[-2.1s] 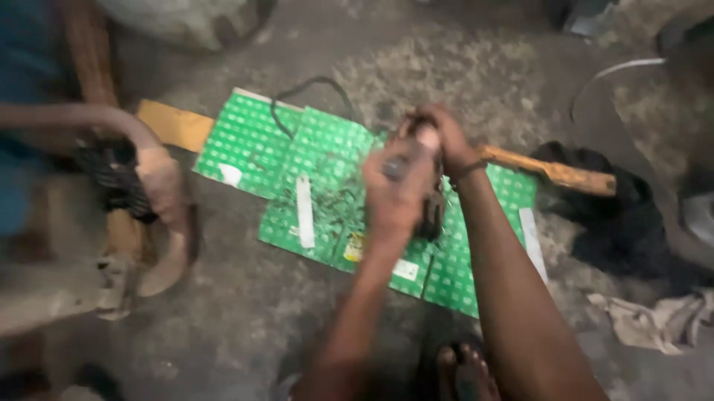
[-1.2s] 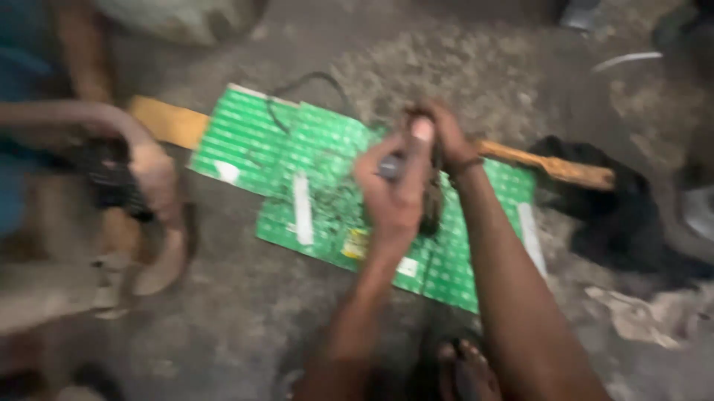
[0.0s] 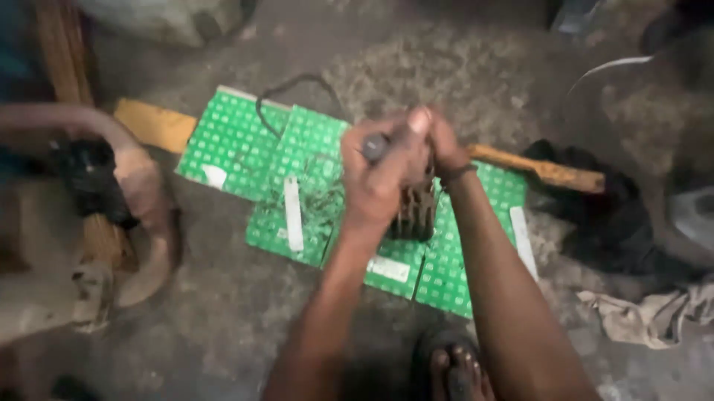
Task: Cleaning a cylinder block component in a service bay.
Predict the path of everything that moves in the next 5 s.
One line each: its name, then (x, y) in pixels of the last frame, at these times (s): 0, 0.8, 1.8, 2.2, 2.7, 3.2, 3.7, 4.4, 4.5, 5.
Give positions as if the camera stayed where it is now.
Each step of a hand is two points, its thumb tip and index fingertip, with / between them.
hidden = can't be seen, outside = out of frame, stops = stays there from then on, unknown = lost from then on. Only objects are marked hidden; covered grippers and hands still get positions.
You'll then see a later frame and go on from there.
finned metal cylinder block: (411, 192) (414, 194) (414, 189) (415, 189) (430, 199) (420, 199) (419, 208) (414, 210) (418, 216) (424, 212)
dark-handled screwdriver: (377, 149) (407, 145) (344, 149) (375, 169) (406, 190) hidden hidden hidden hidden hidden
left hand: (423, 131)/(413, 155) (445, 135)/(440, 155) (364, 102)/(372, 136) (323, 134)/(344, 180) (425, 155)/(430, 179) (415, 121)/(430, 148) (429, 133)/(426, 168) (453, 135)/(439, 175) (456, 156)/(435, 190) (466, 151)/(421, 194)
right hand: (425, 111)/(413, 122) (424, 122)/(413, 132) (426, 113)/(409, 127) (422, 109)/(407, 137) (429, 118)/(416, 135) (427, 116)/(416, 124) (430, 124)/(416, 127) (436, 126)/(424, 125) (431, 132)/(418, 123) (425, 132)/(438, 149)

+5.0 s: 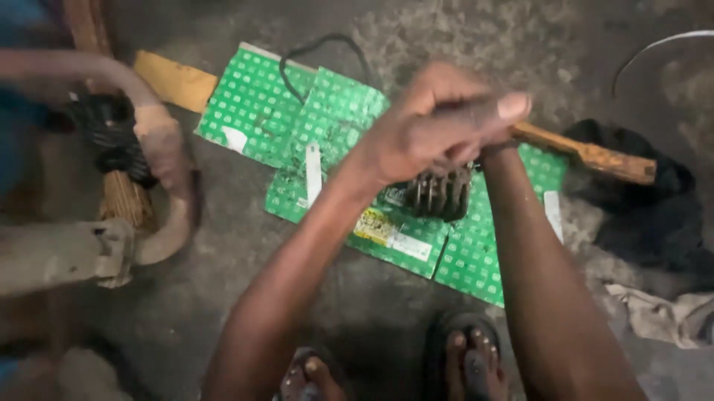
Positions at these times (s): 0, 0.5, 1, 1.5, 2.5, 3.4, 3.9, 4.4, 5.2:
finned metal cylinder block: (437, 183) (436, 187) (432, 170) (433, 170) (427, 170) (428, 179) (429, 180) (433, 179) (439, 170)
dark-handled screwdriver: hidden hidden hidden (352, 121) hidden hidden hidden (436, 109) (450, 121)
left hand: (515, 107)/(450, 157) (510, 117)/(463, 164) (470, 133)/(449, 149) (295, 50)/(324, 104) (403, 27)/(406, 90) (483, 13)/(471, 72) (466, 84)/(468, 111) (476, 69)/(473, 115) (440, 62)/(434, 118)
right hand: (446, 97)/(459, 117) (456, 101)/(442, 87) (459, 89)/(442, 98) (450, 81)/(433, 107) (442, 86)/(431, 98) (448, 98)/(434, 88) (449, 85)/(429, 91) (455, 79)/(433, 90) (457, 81)/(442, 89)

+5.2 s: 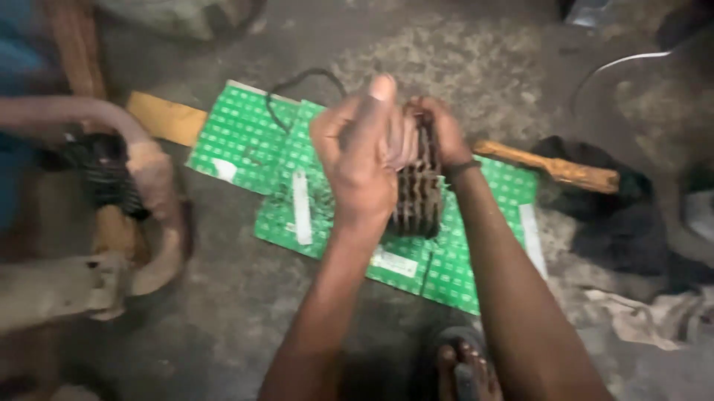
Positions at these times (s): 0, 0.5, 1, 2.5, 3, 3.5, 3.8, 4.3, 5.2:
dark-handled screwdriver: (400, 138) (407, 145) (443, 155) (319, 91) (374, 138) (380, 190) hidden hidden hidden
left hand: (387, 87)/(388, 136) (459, 114)/(449, 149) (503, 139)/(451, 183) (342, 44)/(334, 88) (401, 111)/(397, 121) (394, 140)/(414, 175) (429, 162)/(434, 184) (409, 135)/(426, 185) (367, 137)/(389, 192)
right hand: (423, 99)/(410, 108) (426, 98)/(411, 106) (417, 94)/(408, 114) (470, 110)/(451, 129) (425, 115)/(408, 142) (426, 127)/(418, 144) (432, 122)/(409, 144) (419, 128)/(416, 140) (415, 114)/(413, 134)

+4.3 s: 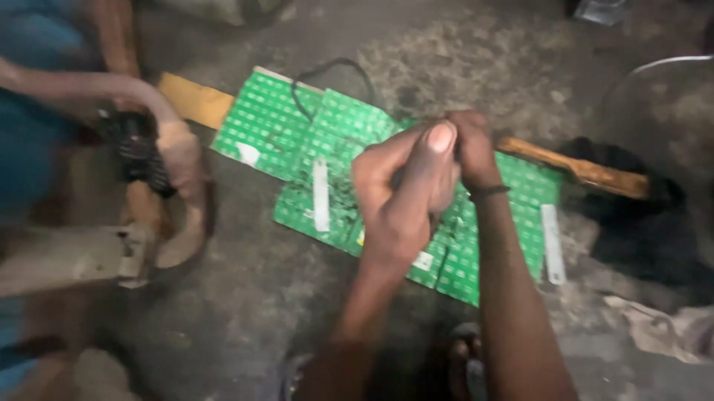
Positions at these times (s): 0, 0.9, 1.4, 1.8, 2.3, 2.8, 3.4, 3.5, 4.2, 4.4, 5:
finned metal cylinder block: (431, 178) (432, 187) (423, 177) (434, 185) (432, 188) (425, 179) (436, 182) (430, 175) (437, 180) (433, 184) (400, 182)
left hand: (438, 133)/(451, 183) (397, 135)/(415, 188) (404, 114)/(404, 157) (410, 136)/(418, 197) (460, 123)/(459, 172) (466, 151)/(468, 185) (423, 113)/(428, 163) (395, 89)/(410, 155) (434, 89)/(435, 140) (416, 83)/(419, 142) (320, 115)/(352, 159)
right hand: (445, 122)/(441, 134) (442, 108)/(439, 128) (435, 101)/(419, 111) (410, 101)/(407, 114) (427, 84)/(396, 121) (448, 113)/(407, 108) (463, 117)/(411, 147) (470, 116)/(414, 144) (478, 116)/(437, 160) (482, 114)/(418, 151) (458, 95)/(409, 136)

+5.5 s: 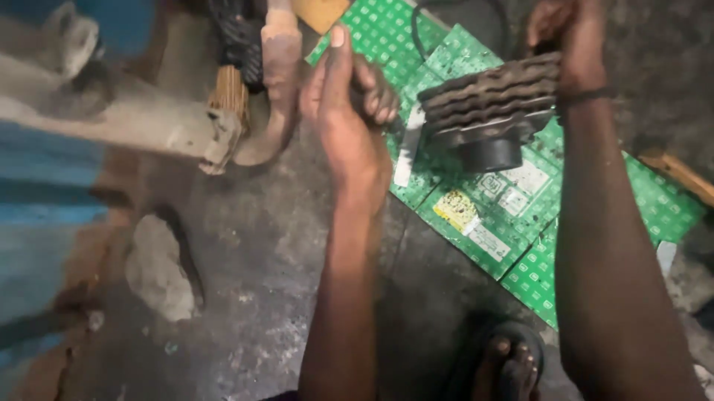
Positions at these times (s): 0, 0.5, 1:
finned metal cylinder block: (489, 109) (516, 100) (495, 79)
dark-handled screwdriver: (363, 102) (419, 88) (356, 67)
left hand: (334, 42)/(364, 85) (385, 41)/(387, 33) (281, 21)/(301, 32)
right hand: outside/(548, 37) (603, 15)/(551, 41) outside/(506, 14)

